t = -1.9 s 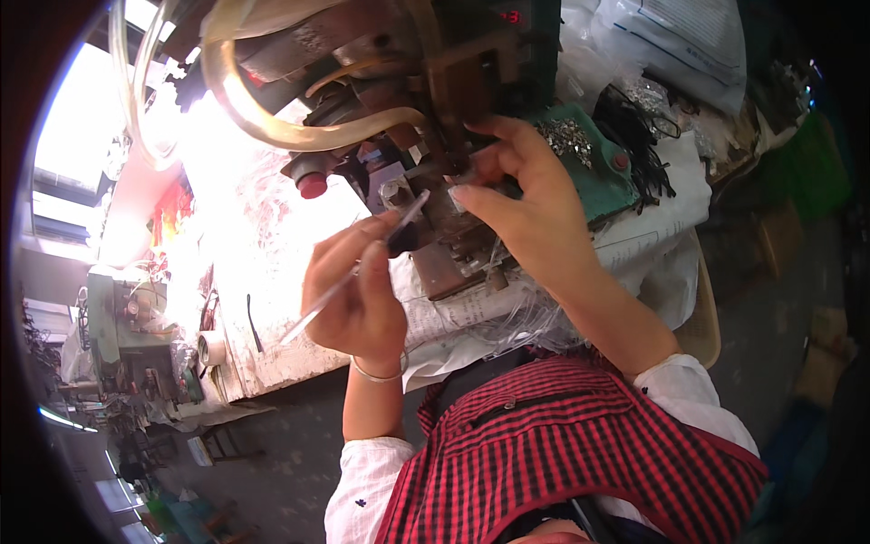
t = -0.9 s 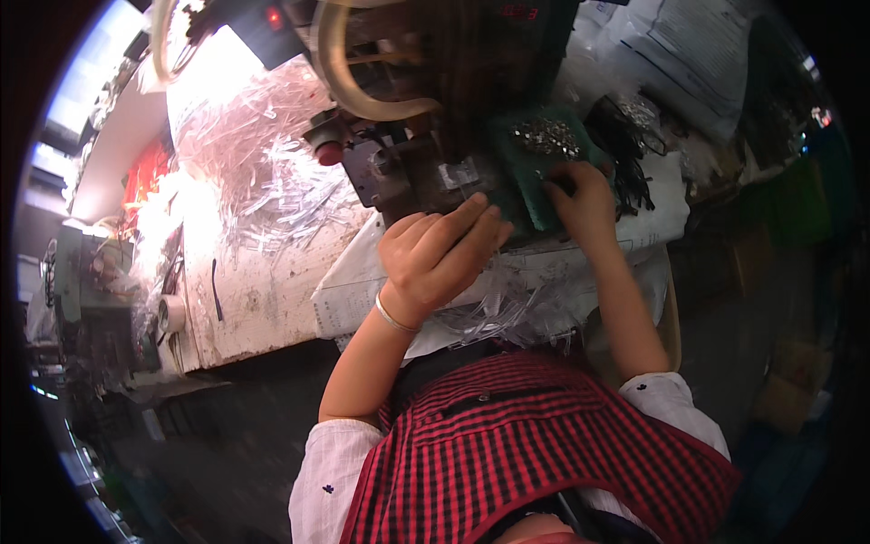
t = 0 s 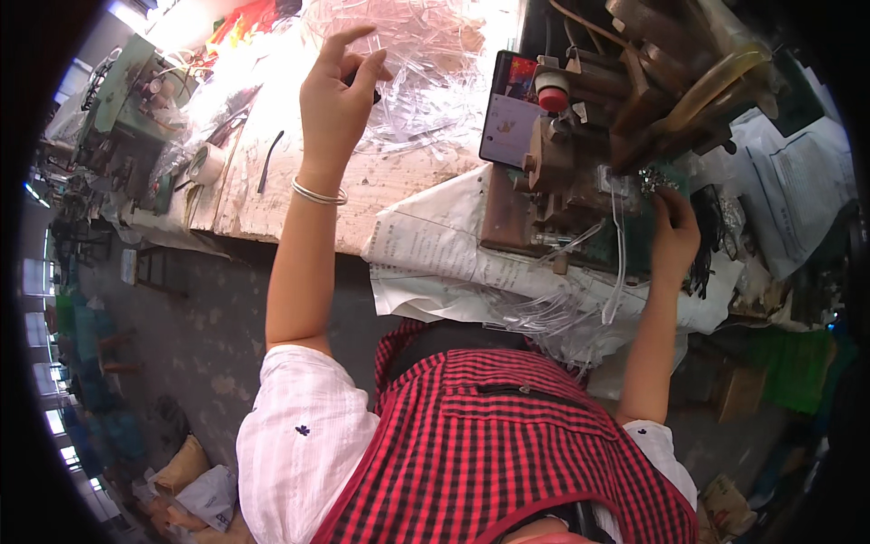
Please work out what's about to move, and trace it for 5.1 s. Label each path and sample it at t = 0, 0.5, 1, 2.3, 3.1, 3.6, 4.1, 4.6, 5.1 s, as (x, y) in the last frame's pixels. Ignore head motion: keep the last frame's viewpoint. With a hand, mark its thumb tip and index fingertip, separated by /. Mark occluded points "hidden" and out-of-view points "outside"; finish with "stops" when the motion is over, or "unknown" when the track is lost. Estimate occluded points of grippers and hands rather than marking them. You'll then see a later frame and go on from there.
small black-handled tool: (372, 95) (434, 150) (542, 163) hidden hidden (535, 174) (560, 109) hidden hidden
clear plastic eyeglass temple: hidden hidden (493, 170) (614, 256) (614, 256) hidden hidden hidden hidden
clear plastic eyeglass temple: hidden hidden hidden hidden hidden (469, 149) (461, 73) (570, 250) (611, 254)
left hand: (382, 54)/(380, 39) (427, 100)/(442, 124) (526, 151)/(514, 138) (403, 146)/(404, 142) (385, 176)/(384, 173) (514, 141)/(520, 135) (540, 67)/(535, 54) (610, 227)/(618, 226) (446, 193)/(449, 183)
right hand: (658, 200)/(660, 189) (646, 194)/(651, 183) (620, 178)/(647, 144) (657, 214)/(659, 201) (629, 173)/(636, 161) (619, 172)/(628, 167) (616, 168)/(635, 141) (671, 218)/(683, 204) (661, 232)/(665, 228)

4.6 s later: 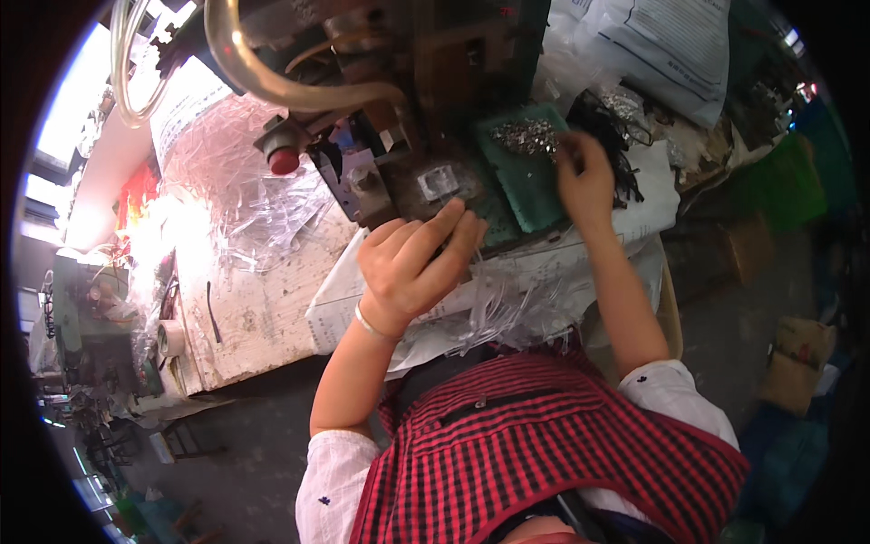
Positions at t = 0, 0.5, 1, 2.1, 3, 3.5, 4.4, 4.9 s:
small black-handled tool: hidden hidden hidden (296, 262) (338, 207) (287, 255) (234, 314) (283, 266)
clear plastic eyeglass temple: (470, 252) (512, 230) (512, 230) hidden hidden hidden hidden hidden
clear plastic eyeglass temple: hidden hidden hidden (245, 264) (261, 220) (472, 247) (478, 253) (478, 253)
left hand: (469, 222)/(469, 219) (322, 283)/(315, 277) (263, 263)/(265, 264) (256, 248)/(265, 242) (305, 189)/(275, 175) (472, 220)/(468, 221) (219, 309)/(215, 309) (287, 249)/(285, 248)
right hand: (556, 154)/(560, 134) (556, 172)/(559, 165) (553, 162)/(548, 151) (437, 195)/(445, 128) (472, 169)/(445, 116) (541, 167)/(522, 151) (552, 172)/(552, 164) (604, 198)/(602, 187)

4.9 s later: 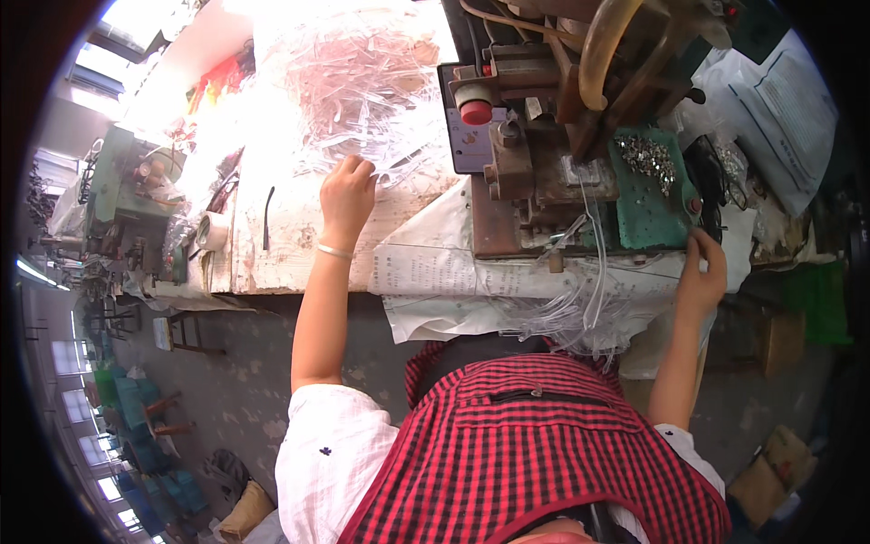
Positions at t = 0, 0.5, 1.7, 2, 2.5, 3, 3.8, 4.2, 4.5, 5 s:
small black-handled tool: (378, 191) (422, 172) hidden hidden hidden (408, 186) hidden hidden hidden hidden
clear plastic eyeglass temple: hidden (390, 172) (599, 248) (599, 248) (599, 248) (599, 248) hidden hidden hidden hidden
clear plastic eyeglass temple: hidden hidden hidden hidden hidden (393, 168) (594, 242) (586, 254) (600, 254) (600, 254)
left hand: (372, 176)/(370, 174) (419, 164)/(417, 161) (574, 252)/(583, 234) (345, 180)/(340, 167) (334, 159)/(331, 154) (405, 163)/(402, 163) (593, 235)/(597, 233) (569, 271)/(583, 252) (343, 198)/(343, 190) (382, 179)/(380, 164)
right hand: (692, 241)/(694, 230) (593, 151)/(609, 126) (641, 200)/(645, 193) (663, 190)/(662, 178) (701, 253)/(704, 243) (592, 155)/(606, 134) (677, 180)/(689, 163) (638, 186)/(643, 182) (659, 184)/(660, 177) (698, 239)/(699, 230)

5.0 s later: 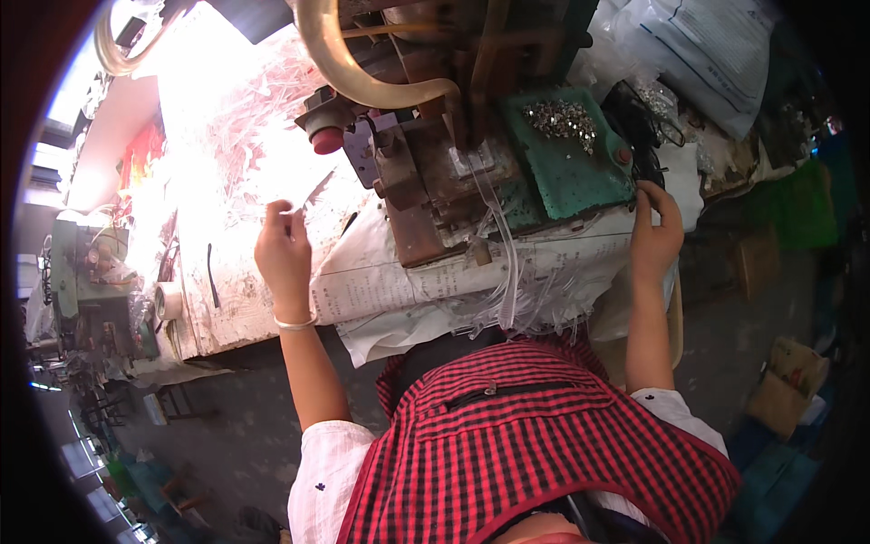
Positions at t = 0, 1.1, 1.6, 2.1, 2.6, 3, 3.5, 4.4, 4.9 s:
small black-handled tool: hidden hidden hidden (348, 194) (307, 195) (303, 205) (298, 223) hidden hidden
clear plastic eyeglass temple: (299, 207) (505, 235) (497, 226) (505, 233) (505, 233) (505, 233) hidden hidden hidden
clear plastic eyeglass temple: hidden hidden hidden hidden (301, 204) (297, 212) (261, 219) (505, 236) (505, 236)
left hand: (300, 213)/(294, 199) (505, 232)/(514, 229) (494, 207)/(496, 202) (370, 190)/(349, 173) (328, 188)/(313, 181) (304, 211)/(295, 226) (283, 201)/(282, 196) (492, 256)/(484, 240) (282, 186)/(282, 182)
right hand: (634, 188)/(633, 178) (555, 115)/(560, 64) (580, 157)/(582, 140) (582, 157)/(580, 148) (575, 142)/(574, 131) (541, 146)/(538, 128) (471, 146)/(488, 89) (578, 154)/(580, 146) (552, 135)/(548, 123)

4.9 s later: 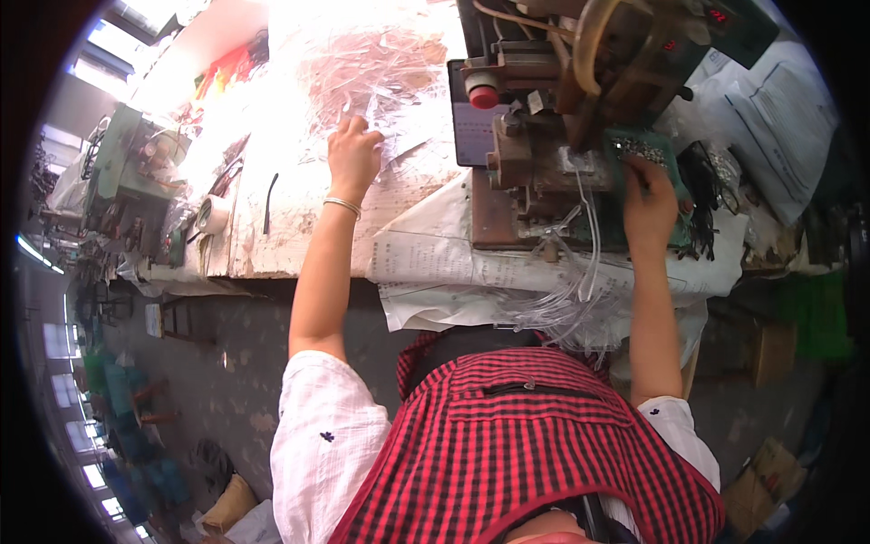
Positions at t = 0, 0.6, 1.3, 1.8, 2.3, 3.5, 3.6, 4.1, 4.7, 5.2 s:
small black-handled tool: hidden (406, 165) hidden hidden hidden (428, 167) (428, 163) hidden hidden hidden
clear plastic eyeglass temple: hidden (373, 138) (530, 227) (592, 236) (593, 236) (593, 236) (593, 236) hidden hidden hidden
clear plastic eyeglass temple: hidden hidden hidden hidden hidden hidden (401, 156) (592, 231) stops
left hand: (374, 142)/(376, 138) (392, 134)/(405, 139) (542, 218)/(537, 209) (588, 220)/(591, 217) (480, 261)/(480, 250) (418, 155)/(421, 147) (416, 154)/(417, 146) (585, 234)/(588, 224) (569, 243)/(580, 228) (434, 157)/(441, 152)
right hand: (633, 174)/(632, 162) (637, 180)/(637, 164) (599, 169)/(611, 128) (663, 196)/(661, 182) (659, 201)/(660, 193) (587, 153)/(603, 135) (582, 162)/(602, 140) (613, 165)/(627, 115) (638, 197)/(643, 194) (634, 174)/(637, 164)

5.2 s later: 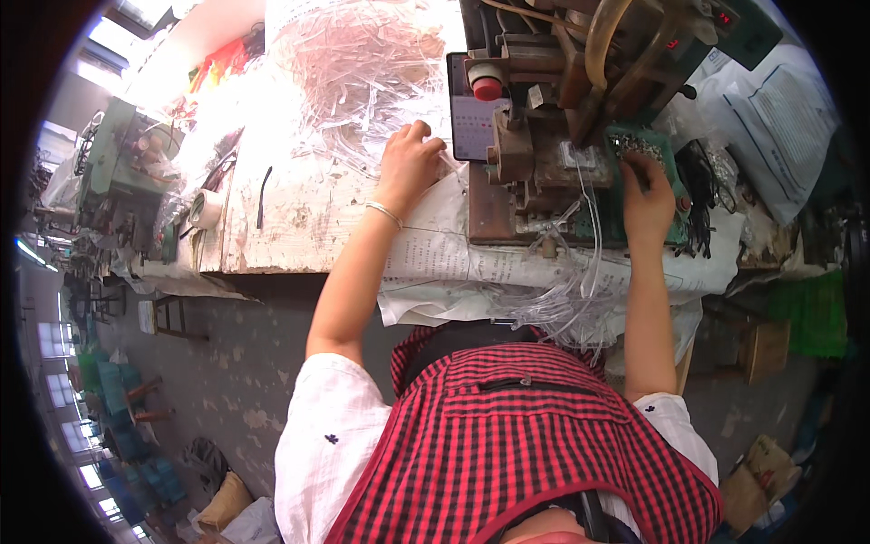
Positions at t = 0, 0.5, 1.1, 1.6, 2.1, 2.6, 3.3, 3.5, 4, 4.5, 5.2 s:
small black-handled tool: hidden hidden (455, 145) hidden hidden hidden (428, 141) (425, 165) hidden hidden hidden
clear plastic eyeglass temple: hidden hidden (419, 140) (592, 234) (594, 233) (594, 233) (594, 233) (594, 233) hidden hidden hidden
clear plastic eyeglass temple: hidden hidden hidden hidden hidden hidden hidden (370, 160) (556, 234) (575, 242) (599, 233)
left hand: (430, 152)/(437, 146) (329, 156)/(328, 156) (434, 134)/(431, 128) (588, 223)/(591, 217) (552, 260)/(562, 242) (398, 163)/(403, 160) (415, 139)/(417, 130) (408, 153)/(412, 146) (592, 231)/(597, 222) (578, 246)/(593, 226) (409, 152)/(410, 153)
right hand: (632, 172)/(635, 162) (681, 232)/(684, 223) (582, 152)/(607, 121) (673, 172)/(692, 145) (653, 207)/(659, 209) (639, 176)/(642, 167) (602, 143)/(606, 131) (584, 152)/(603, 128) (647, 157)/(671, 121) (656, 204)/(664, 199) (653, 201)/(657, 193)

